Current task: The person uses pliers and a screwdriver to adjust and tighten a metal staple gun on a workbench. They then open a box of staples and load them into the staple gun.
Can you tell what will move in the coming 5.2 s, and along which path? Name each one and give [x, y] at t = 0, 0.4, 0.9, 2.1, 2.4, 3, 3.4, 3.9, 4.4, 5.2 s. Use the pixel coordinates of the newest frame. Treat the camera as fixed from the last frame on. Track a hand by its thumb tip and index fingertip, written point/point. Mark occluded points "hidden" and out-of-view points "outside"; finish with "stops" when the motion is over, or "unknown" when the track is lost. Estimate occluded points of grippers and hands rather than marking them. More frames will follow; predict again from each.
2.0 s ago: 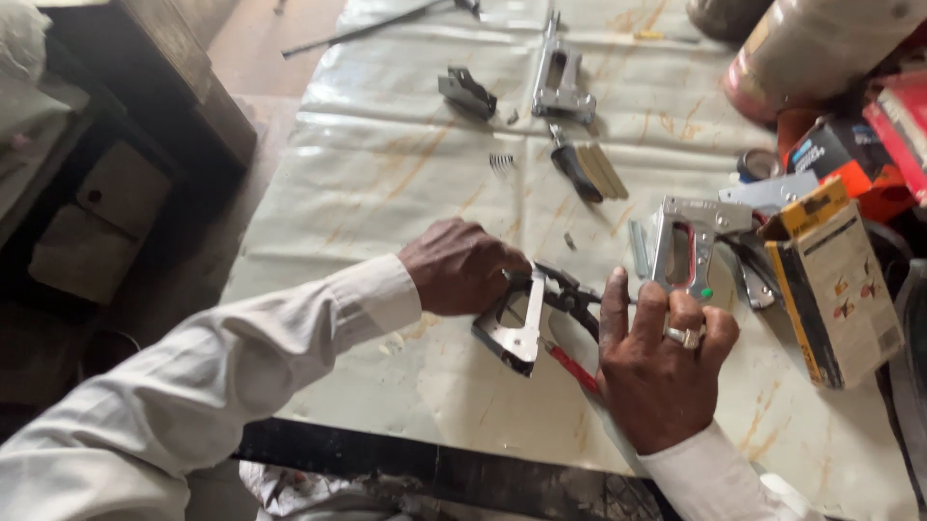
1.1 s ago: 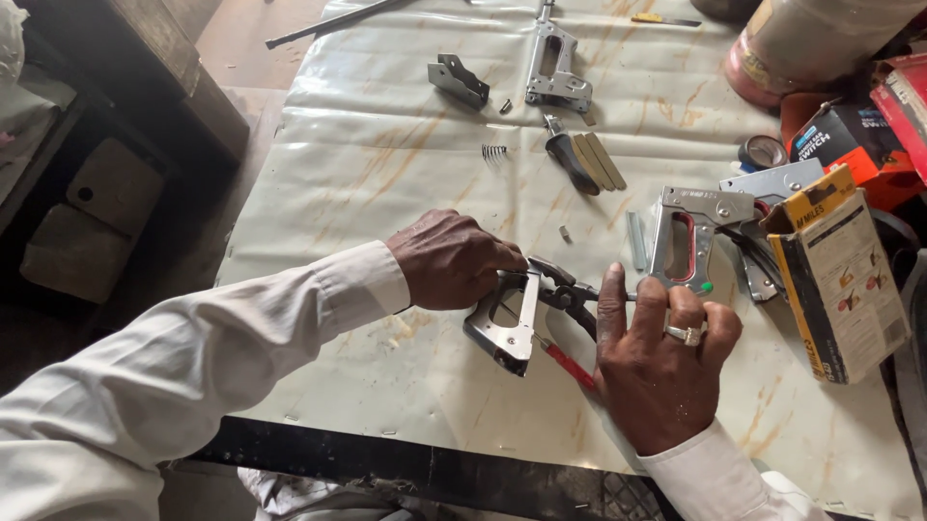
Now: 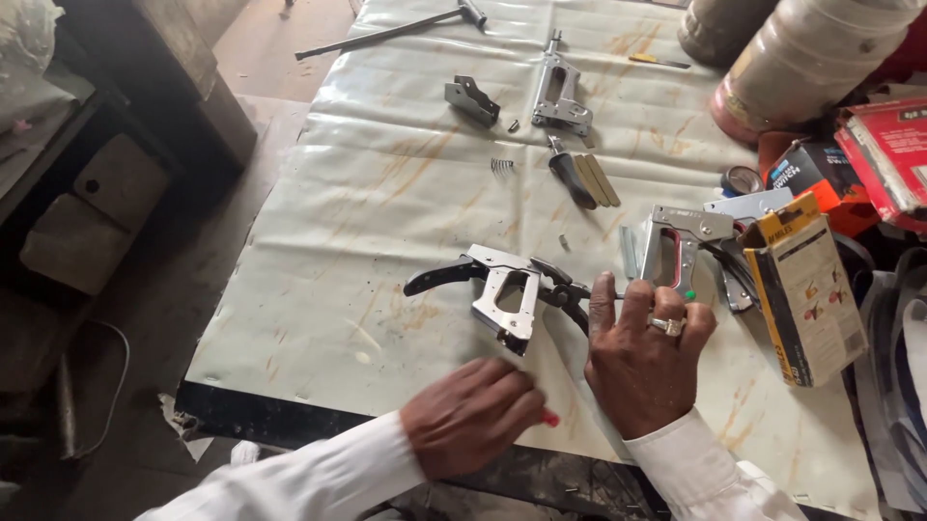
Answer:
silver staple gun with black handle: [500, 289] [500, 289] [500, 289] [500, 289] [500, 289] [500, 289] [500, 289] [500, 289] [483, 322] [513, 426]
red-handled screwdriver: [547, 417] [433, 237] [445, 259] [515, 271] [519, 274] [527, 278] [472, 278] [408, 278] [360, 283] [360, 283]
dark pliers: [566, 292] [566, 294] [566, 296] [568, 301] [568, 303] [568, 306] [571, 303] [582, 318] [610, 345] [628, 339]
left hand: [531, 428]/[536, 403] [450, 257]/[445, 231] [432, 263]/[411, 275] [474, 268]/[485, 283] [484, 275]/[487, 283] [487, 294]/[479, 287] [461, 266]/[472, 263] [371, 286]/[381, 266] [425, 325]/[410, 330] [351, 476]/[368, 422]
right hand: [616, 312]/[613, 276] [614, 314]/[610, 277] [615, 311]/[610, 275] [619, 315]/[614, 281] [620, 317]/[614, 281] [621, 318]/[616, 284] [620, 326]/[619, 278] [606, 385]/[598, 301] [615, 400]/[621, 356] [490, 510]/[470, 431]

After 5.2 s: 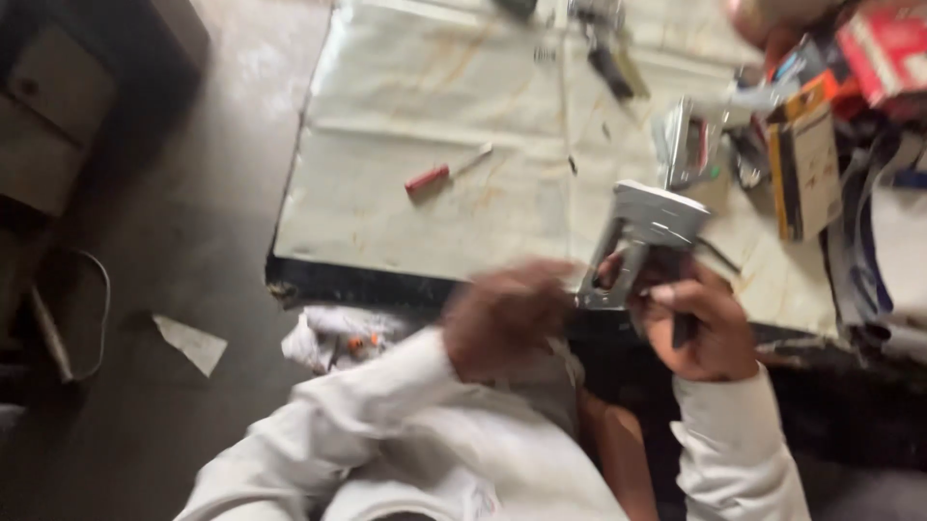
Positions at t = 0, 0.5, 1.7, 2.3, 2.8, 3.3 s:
silver staple gun with black handle: [645, 253] [649, 385] [586, 301] [598, 338] [624, 411] [655, 400]
left hand: [533, 288]/[539, 249] [300, 239]/[279, 211] [263, 217]/[259, 205] [268, 213]/[264, 210] [365, 261]/[360, 230] [591, 364]/[594, 330]
right hand: [671, 291]/[630, 248] [637, 419]/[624, 386] [528, 272]/[543, 292] [548, 322]/[555, 320] [622, 420]/[607, 418] [707, 448]/[662, 388]

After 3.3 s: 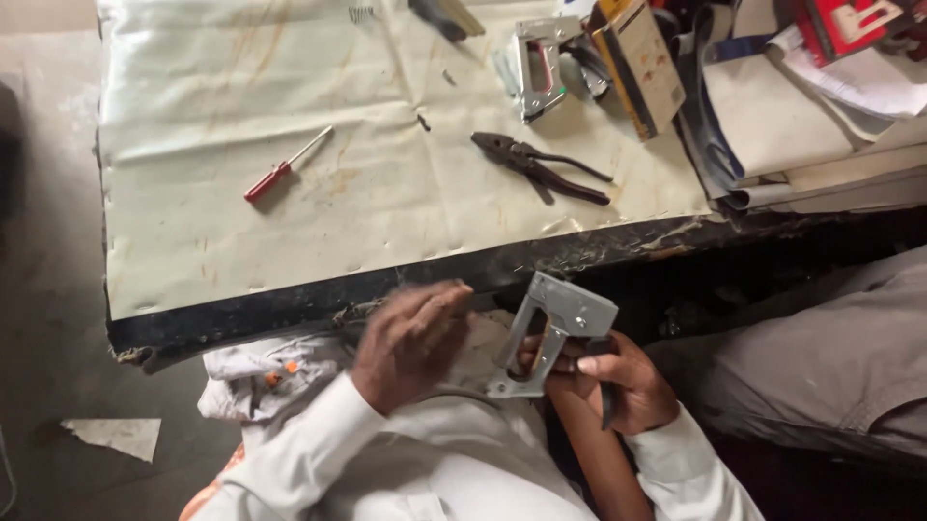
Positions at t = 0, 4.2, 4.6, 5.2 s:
silver staple gun with black handle: [558, 333] hidden [338, 188] [338, 196]
right hand: [592, 365]/[547, 321] outside outside [735, 32]/[728, 31]

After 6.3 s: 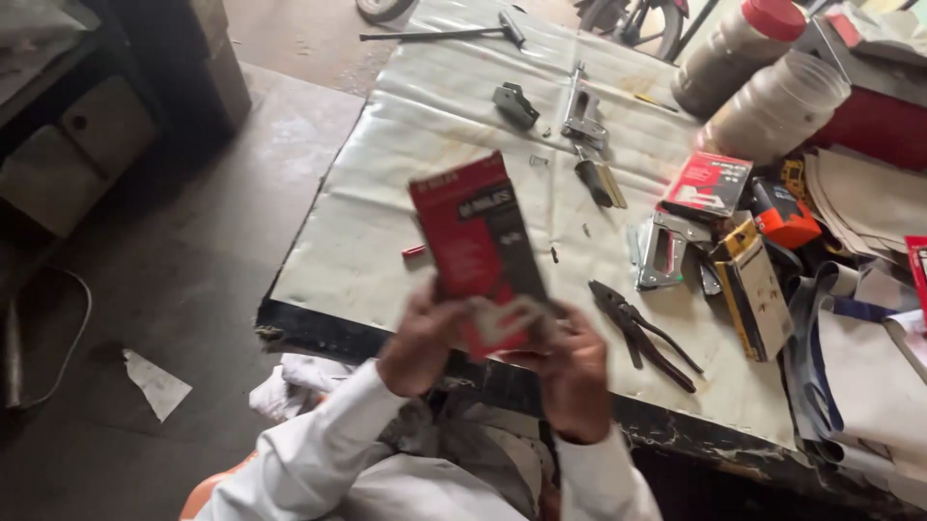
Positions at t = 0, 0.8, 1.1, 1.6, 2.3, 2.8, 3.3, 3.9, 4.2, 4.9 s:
red and black Miles staple gun box: [478, 253] [299, 226] [179, 285] [132, 356] [89, 389] [141, 378] [150, 408] [273, 395] [288, 396] [269, 416]
white cloth rag: [301, 385] [301, 385] [281, 405] outside [74, 311] [137, 321] [239, 391] [306, 460] stops
left hand: [465, 305]/[472, 266] [284, 263]/[297, 246] [159, 323]/[174, 300] [95, 407]/[116, 372] [7, 428]/[15, 378] [65, 386]/[167, 354] [121, 458]/[141, 348] [290, 452]/[201, 344] [265, 454]/[225, 348] [238, 438]/[238, 365]
right hand: [560, 326]/[541, 310] [396, 441]/[393, 407] [360, 418]/[371, 391] [185, 460]/[154, 426] [182, 355]/[183, 317] [192, 390]/[186, 360] [250, 400]/[257, 390] [294, 403]/[285, 377] [318, 400]/[306, 384] [302, 412]/[287, 372]

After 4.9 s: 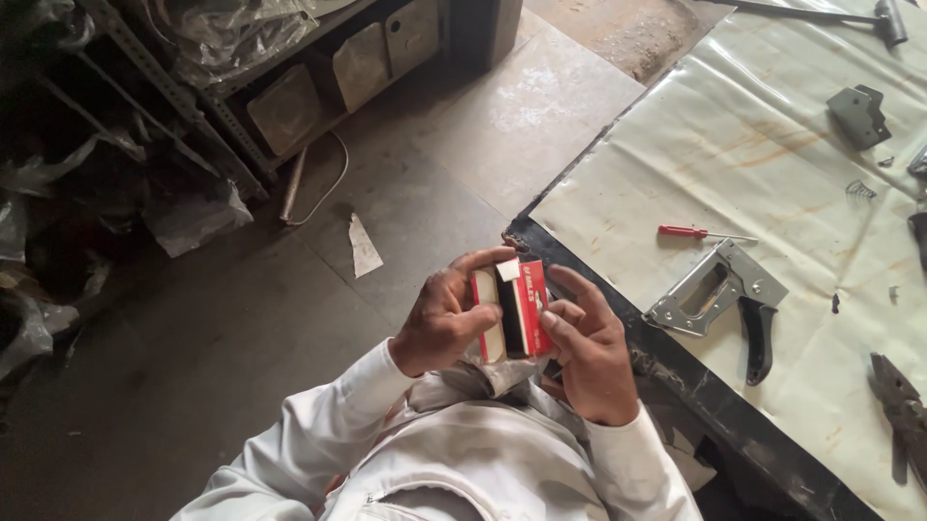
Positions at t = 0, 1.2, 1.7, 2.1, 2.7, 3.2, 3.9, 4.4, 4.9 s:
silver staple gun with black handle: [720, 292] [725, 305] [730, 338] [737, 339] [755, 359] [677, 333] [726, 359] [689, 367] [717, 351]
red and black Miles staple gun box: [511, 310] [552, 259] [636, 244] [630, 258] [637, 244] [635, 223] [695, 244] stops
left hand: [492, 314]/[509, 255] [528, 195]/[515, 202] [579, 243]/[582, 206] [555, 293]/[604, 267] [649, 270]/[648, 258] [671, 261]/[649, 259] [695, 360]/[691, 364] [718, 330]/[721, 343] [729, 323]/[724, 321]
right hand: [548, 320]/[543, 281] [707, 312]/[774, 309] [729, 356]/[804, 337] [738, 364]/[819, 342] [774, 392]/[804, 374] [696, 360]/[748, 316] [721, 394]/[826, 383] [761, 396]/[742, 403] [746, 393]/[762, 371]

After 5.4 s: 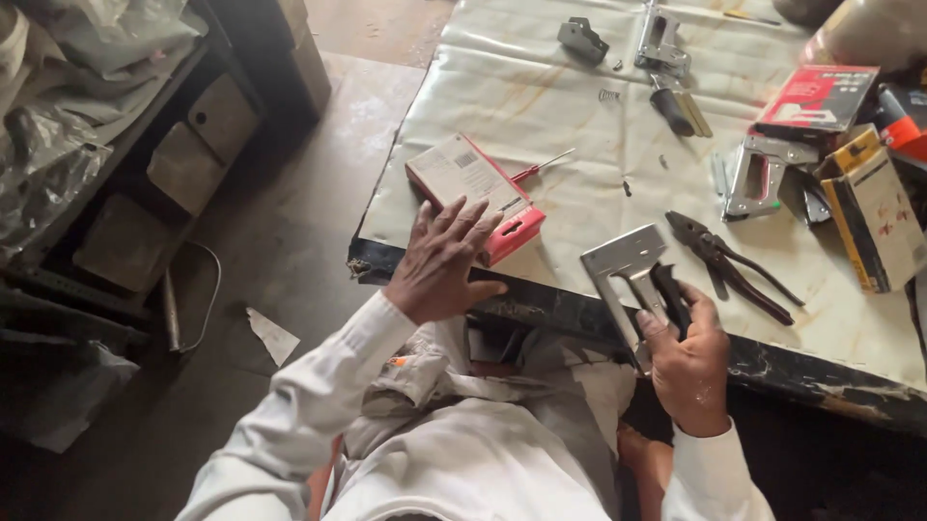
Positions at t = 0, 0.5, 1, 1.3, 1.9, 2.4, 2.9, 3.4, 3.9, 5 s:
silver staple gun with black handle: [637, 287] [629, 260] [541, 251] [530, 258] [563, 281] [559, 277] [542, 258] [539, 248] [537, 243] hidden
red and black Miles staple gun box: [471, 192] [485, 196] [482, 181] [478, 182] [489, 202] [492, 196] [490, 190] [507, 191] [501, 188] [479, 170]
left hand: [502, 276]/[493, 212] [503, 250]/[512, 214] [480, 167]/[484, 179] [476, 177]/[486, 186] [495, 263]/[505, 214] [477, 240]/[506, 211] [492, 223]/[503, 207] [519, 225]/[525, 208] [501, 194]/[499, 193] [446, 125]/[466, 129]
right hand: [644, 313]/[667, 283] [641, 288]/[656, 260] [563, 277]/[577, 240] [549, 273]/[555, 236] [576, 283]/[580, 256] [567, 278]/[570, 248] [561, 250]/[566, 222] [542, 228]/[551, 200] [531, 250]/[578, 199] [510, 153]/[518, 105]

